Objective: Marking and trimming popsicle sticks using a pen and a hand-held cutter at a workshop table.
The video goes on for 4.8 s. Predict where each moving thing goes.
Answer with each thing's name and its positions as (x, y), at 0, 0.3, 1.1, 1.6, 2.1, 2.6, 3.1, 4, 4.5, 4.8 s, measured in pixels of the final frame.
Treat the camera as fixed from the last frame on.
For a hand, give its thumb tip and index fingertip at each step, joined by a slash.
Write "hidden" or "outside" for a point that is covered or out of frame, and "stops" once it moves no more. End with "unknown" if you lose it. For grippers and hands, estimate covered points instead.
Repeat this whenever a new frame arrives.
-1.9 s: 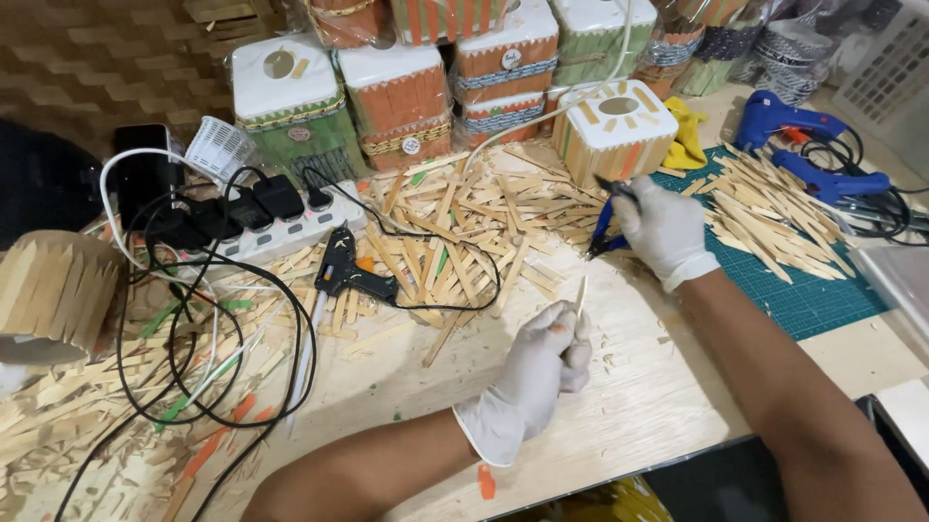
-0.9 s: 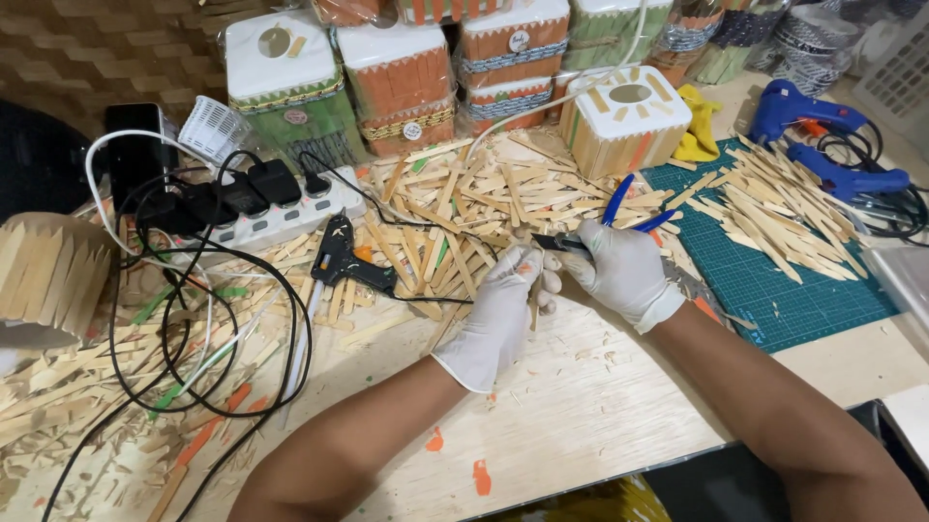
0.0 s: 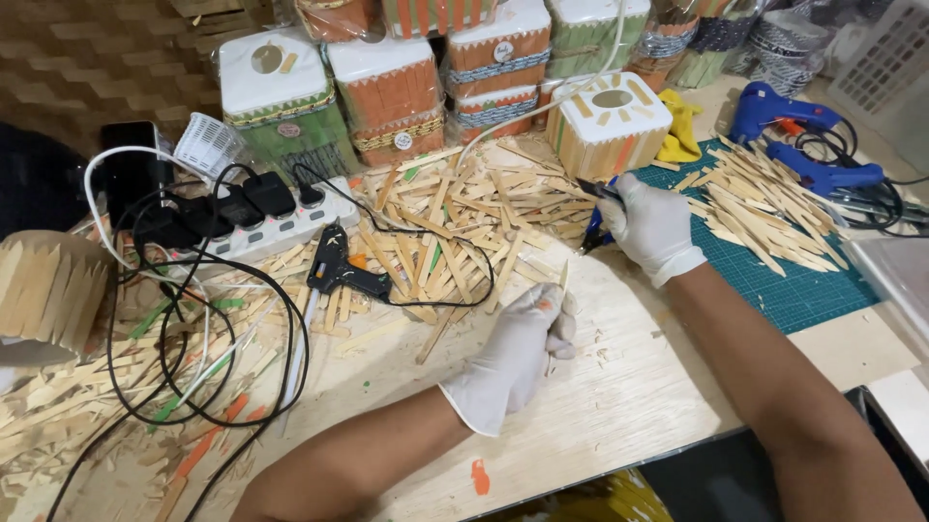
utility knife with dark blade: (604, 194) (595, 210) (577, 262) (578, 246) (560, 238) (563, 245) (557, 230) (558, 246) stops
plain wooden popsicle stick: (559, 294) (526, 258) (515, 249) (503, 232) (520, 258) (533, 285) (528, 273) (524, 278) (527, 283) (529, 290)
left hand: (550, 279)/(563, 295) (532, 257)/(541, 268) (519, 238)/(517, 244) (513, 238)/(518, 230) (526, 245)/(540, 253) (536, 266)/(544, 276) (527, 279)/(524, 285) (534, 257)/(542, 257) (537, 262)/(546, 272) (536, 266)/(544, 274)
right hand: (590, 209)/(613, 206) (594, 209)/(588, 239) (566, 245)/(563, 233) (549, 260)/(559, 243) (562, 246)/(567, 247) (558, 255)/(577, 241) (552, 238)/(572, 233) (556, 259)/(571, 251) (558, 261)/(570, 255) (554, 258)/(574, 239)

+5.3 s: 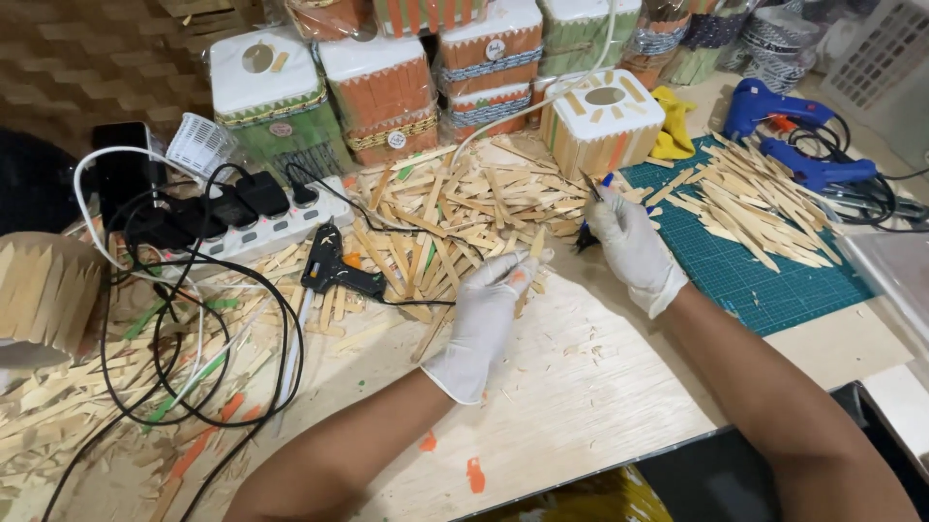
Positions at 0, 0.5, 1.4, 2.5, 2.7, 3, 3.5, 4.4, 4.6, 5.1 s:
utility knife with dark blade: (598, 196) (571, 244) (552, 247) (600, 186) (617, 179) (600, 190) (556, 251) (569, 229) (596, 205) (813, 221)
plain wooden popsicle stick: (530, 267) (523, 266) (510, 278) (549, 303) (544, 282) (534, 277) (514, 254) (519, 241) (545, 216) (778, 205)
left hand: (537, 262)/(527, 251) (535, 250)/(521, 244) (521, 252)/(530, 262) (555, 295)/(559, 307) (546, 281)/(557, 291) (540, 272)/(532, 264) (527, 250)/(512, 238) (467, 225)/(482, 215) (482, 243)/(485, 229) (497, 255)/(508, 245)
right hand: (594, 202)/(594, 230) (509, 273)/(520, 268) (544, 262)/(568, 248) (586, 196)/(614, 201) (618, 187)/(624, 199) (603, 189)/(594, 234) (511, 288)/(526, 274) (529, 253)/(543, 248) (557, 236)/(575, 235) (780, 232)/(781, 224)

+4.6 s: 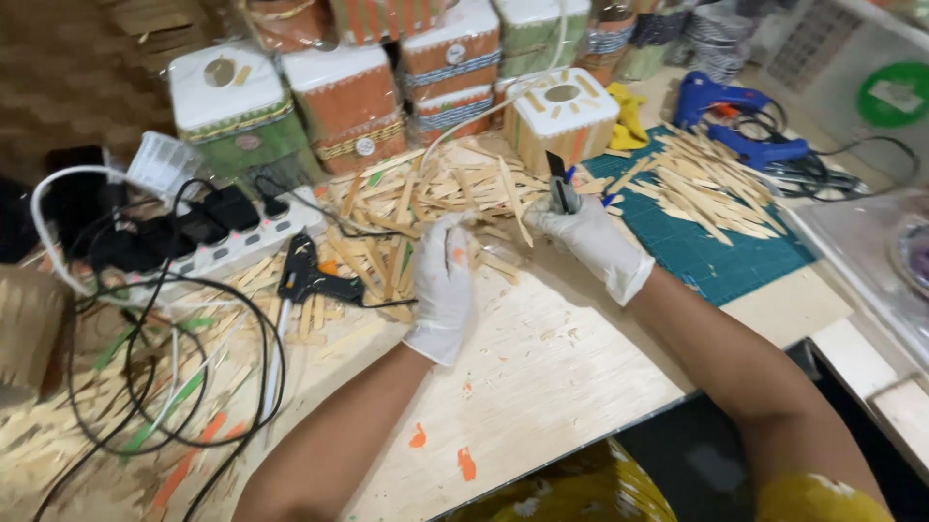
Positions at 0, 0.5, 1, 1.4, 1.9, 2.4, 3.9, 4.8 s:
utility knife with dark blade: (562, 188) (757, 189) (619, 182) (553, 206) (568, 187) (576, 182) (509, 243) (507, 249)
plain wooden popsicle stick: (515, 203) (725, 177) hidden hidden hidden hidden hidden hidden
left hand: (458, 231)/(459, 218) (472, 240)/(482, 230) (444, 233)/(457, 219) (439, 230)/(442, 213) (460, 211)/(458, 206) (474, 191)/(480, 198) (470, 256)/(477, 256) (482, 275)/(481, 277)
right hand: (528, 221)/(545, 219) (730, 201)/(730, 194) (600, 189)/(600, 183) (538, 214)/(536, 211) (562, 196)/(556, 188) (578, 199)/(580, 188) (513, 253)/(517, 244) (516, 248)/(520, 239)

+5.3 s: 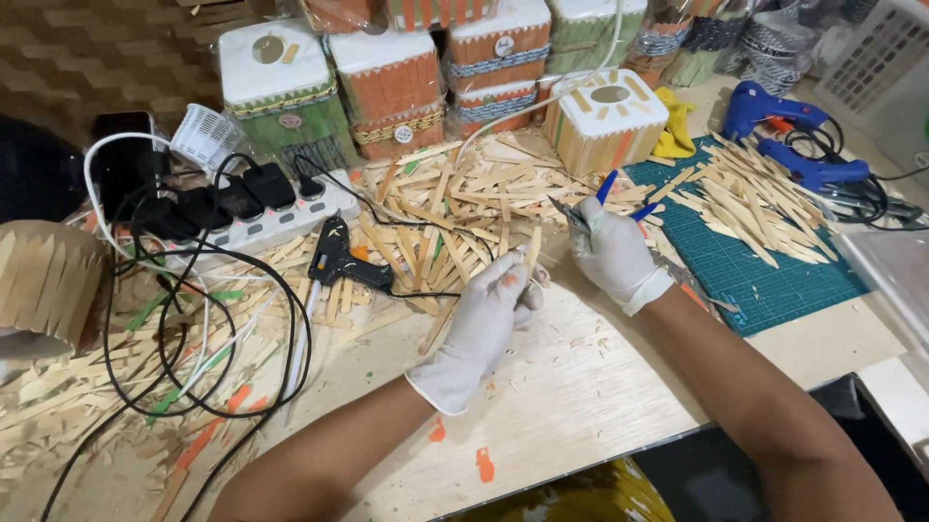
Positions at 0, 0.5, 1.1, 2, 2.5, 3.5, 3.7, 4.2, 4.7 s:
utility knife with dark blade: (576, 219) (553, 251) (558, 257) (597, 212) (557, 259) (605, 192) (570, 238) (555, 252) (593, 201)
plain wooden popsicle stick: (528, 265) (517, 287) (525, 306) (530, 281) (520, 292) (527, 280) (523, 278) (518, 286) (524, 272)
left hand: (523, 264)/(535, 274) (526, 259)/(534, 266) (533, 275)/(531, 289) (536, 281)/(541, 280) (533, 277)/(538, 273) (536, 284)/(542, 277) (534, 280)/(539, 276) stops
right hand: (584, 235)/(582, 223) (562, 261)/(565, 251) (564, 252)/(571, 244) (599, 224)/(601, 217) (565, 257)/(569, 248) (610, 211)/(620, 206) (576, 245)/(585, 236) (570, 250)/(577, 245) (601, 219)/(611, 211)

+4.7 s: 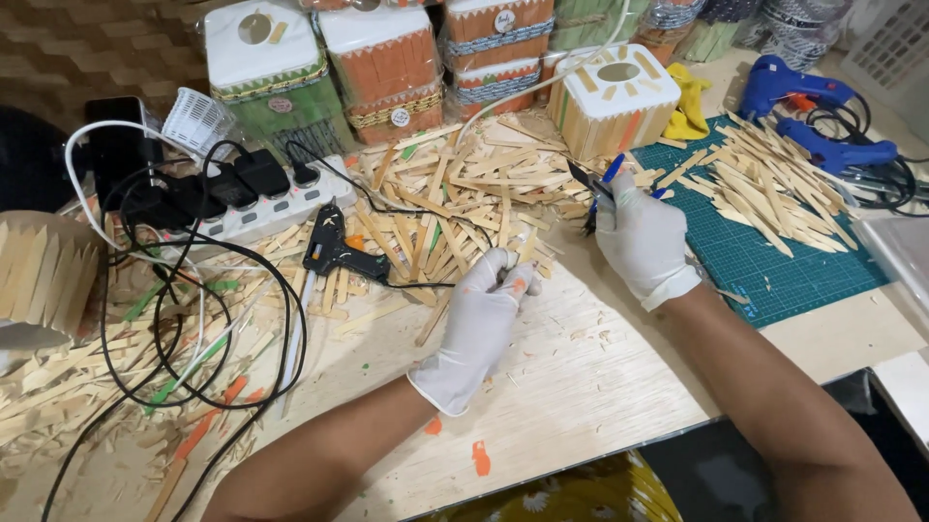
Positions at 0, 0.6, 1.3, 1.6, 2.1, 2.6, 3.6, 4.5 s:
utility knife with dark blade: (598, 187) (585, 220) (558, 256) (564, 247) (586, 227) (550, 262) (622, 168) (610, 211)
plain wooden popsicle stick: (521, 265) (512, 261) (515, 285) (534, 291) (519, 272) (515, 289) (523, 288) (535, 235)
left hand: (529, 270)/(531, 281) (519, 262)/(524, 264) (523, 271)/(534, 280) (532, 283)/(540, 296) (511, 263)/(528, 255) (527, 271)/(536, 270) (529, 272)/(544, 287) (521, 248)/(516, 233)
right hand: (606, 207)/(617, 198) (591, 229)/(592, 227) (563, 254)/(568, 251) (570, 247)/(575, 239) (600, 229)/(597, 228) (559, 259)/(567, 256) (634, 190)/(646, 182) (561, 228)/(570, 225)

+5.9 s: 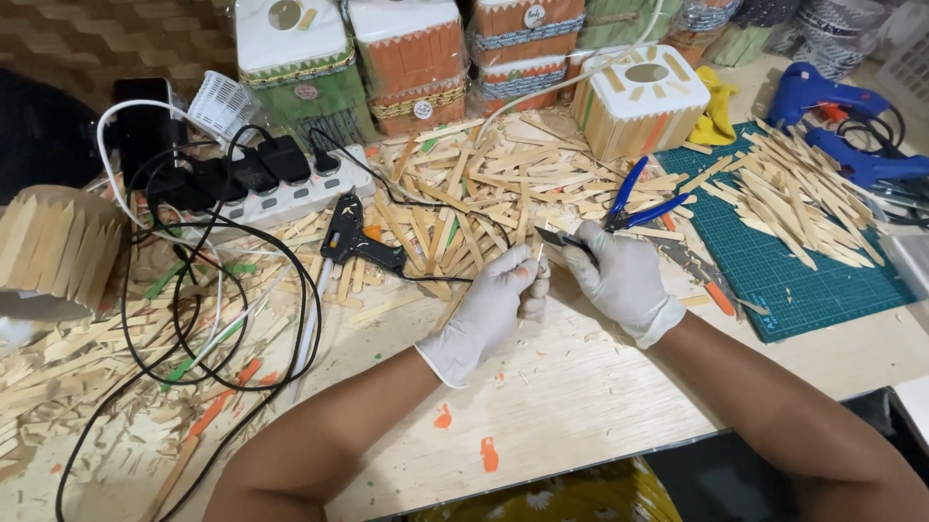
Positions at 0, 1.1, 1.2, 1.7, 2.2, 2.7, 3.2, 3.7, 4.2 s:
utility knife with dark blade: (570, 242) (621, 186) (615, 193) (581, 237) (571, 251) (571, 253) (608, 212) (586, 242) (584, 235)
plain wooden popsicle stick: (533, 273) (573, 317) (564, 296) (528, 271) (532, 284) (537, 300) (544, 275) (537, 280) (536, 273)
left hand: (541, 264)/(541, 267) (582, 326)/(569, 340) (571, 302)/(562, 318) (534, 253)/(547, 262) (541, 261)/(551, 266) (540, 279)/(546, 289) (543, 277)/(558, 272) (538, 271)/(541, 254) (535, 270)/(536, 253)
right hand: (564, 252)/(580, 250) (613, 198)/(639, 196) (609, 204)/(631, 203) (578, 249)/(595, 242) (563, 260)/(585, 250) (560, 259)/(590, 245) (602, 224)/(615, 224) (577, 253)/(605, 242) (573, 247)/(615, 237)

